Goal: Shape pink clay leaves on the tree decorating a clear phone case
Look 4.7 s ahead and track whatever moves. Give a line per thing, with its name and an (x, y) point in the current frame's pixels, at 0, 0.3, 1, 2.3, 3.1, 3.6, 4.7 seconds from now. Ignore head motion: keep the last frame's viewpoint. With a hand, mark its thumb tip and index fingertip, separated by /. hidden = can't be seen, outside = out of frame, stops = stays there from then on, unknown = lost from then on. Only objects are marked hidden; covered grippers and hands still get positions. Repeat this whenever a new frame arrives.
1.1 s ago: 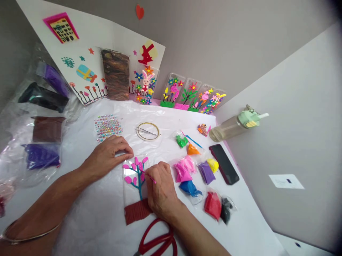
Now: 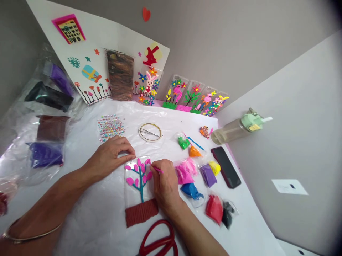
thin pink sculpting tool: (157, 169) (151, 172) (149, 175) (155, 173) (154, 172) (154, 171) (156, 168)
right hand: (155, 168)/(149, 170) (154, 169)/(146, 174) (150, 172)/(142, 178) (152, 172)/(147, 176) (154, 171)/(147, 173) (154, 169)/(147, 173) (156, 166)/(150, 169)

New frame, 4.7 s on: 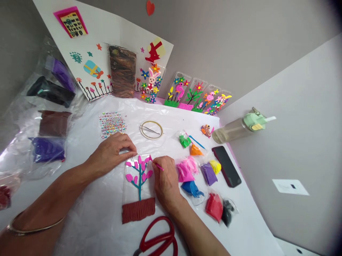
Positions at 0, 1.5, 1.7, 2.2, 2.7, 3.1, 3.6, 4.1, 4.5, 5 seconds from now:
thin pink sculpting tool: (158, 166) (160, 164) (162, 164) (164, 161) (161, 163) (162, 161) stops
right hand: (157, 164)/(151, 167) (161, 164)/(156, 165) (163, 163)/(157, 165) (164, 161)/(160, 163) (161, 163)/(156, 165) (162, 161)/(158, 164) (163, 160)/(158, 164) stops

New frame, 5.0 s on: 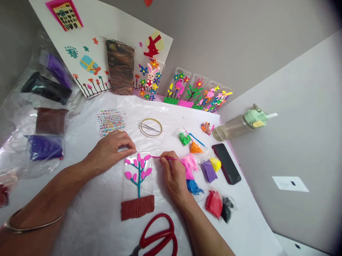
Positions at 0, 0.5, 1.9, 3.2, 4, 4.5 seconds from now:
thin pink sculpting tool: (164, 157) (163, 156) (149, 166) stops
right hand: (165, 158)/(160, 160) (164, 156)/(160, 158) (146, 164)/(140, 165) (147, 169)/(139, 172) (148, 166)/(139, 162) (148, 165)/(139, 164)

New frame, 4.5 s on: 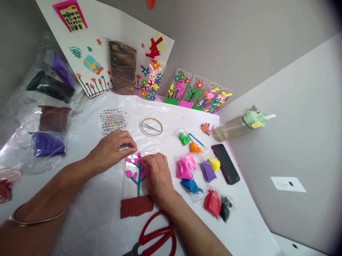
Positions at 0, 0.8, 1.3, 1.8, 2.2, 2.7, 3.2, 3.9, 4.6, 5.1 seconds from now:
right hand: (148, 164)/(139, 162) (148, 166)/(140, 166) (147, 168)/(139, 168) (148, 163)/(141, 162) (148, 164)/(140, 164) (147, 165)/(139, 166) (146, 166)/(139, 169) (147, 166)/(140, 167) (145, 165)/(138, 168) (145, 166)/(138, 169)

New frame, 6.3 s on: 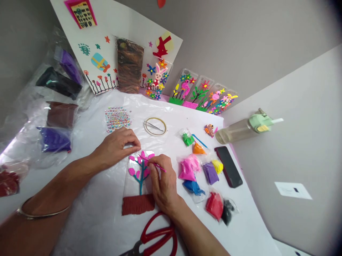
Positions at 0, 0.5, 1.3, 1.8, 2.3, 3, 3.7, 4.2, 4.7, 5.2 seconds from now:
thin pink sculpting tool: (157, 166) (150, 167) (141, 172) (145, 170) (154, 164) (142, 162) (143, 163) (143, 164) (141, 165) (144, 164)
right hand: (154, 165)/(147, 165) (147, 166)/(140, 165) (141, 167)/(133, 167) (145, 167)/(137, 168) (150, 165)/(146, 167) (142, 163)/(135, 165) (145, 165)/(136, 166) (145, 166)/(136, 167) (145, 168)/(135, 169) (145, 167)/(138, 167)

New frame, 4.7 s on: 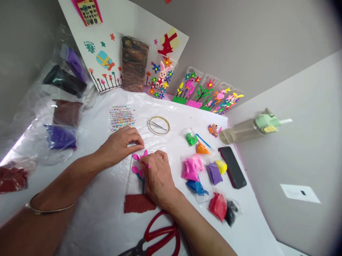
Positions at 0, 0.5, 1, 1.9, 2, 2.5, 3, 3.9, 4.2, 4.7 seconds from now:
thin pink sculpting tool: (145, 164) (148, 163) (151, 162) (150, 164) (149, 163) (150, 162) (153, 163) (176, 141) stops
left hand: (144, 146)/(142, 148) (144, 146)/(142, 148) (144, 146)/(141, 149) (144, 146)/(142, 148) (144, 146)/(142, 148) (145, 146)/(142, 148) (145, 146)/(142, 148) (134, 124)/(132, 121) stops
right hand: (148, 167)/(139, 168) (149, 166)/(142, 166) (149, 162)/(142, 164) (148, 162)/(140, 162) (149, 162)/(139, 162) (150, 163)/(140, 162) (151, 164)/(143, 165) (181, 141)/(173, 140) (180, 138)/(174, 138) (176, 136)/(171, 136)

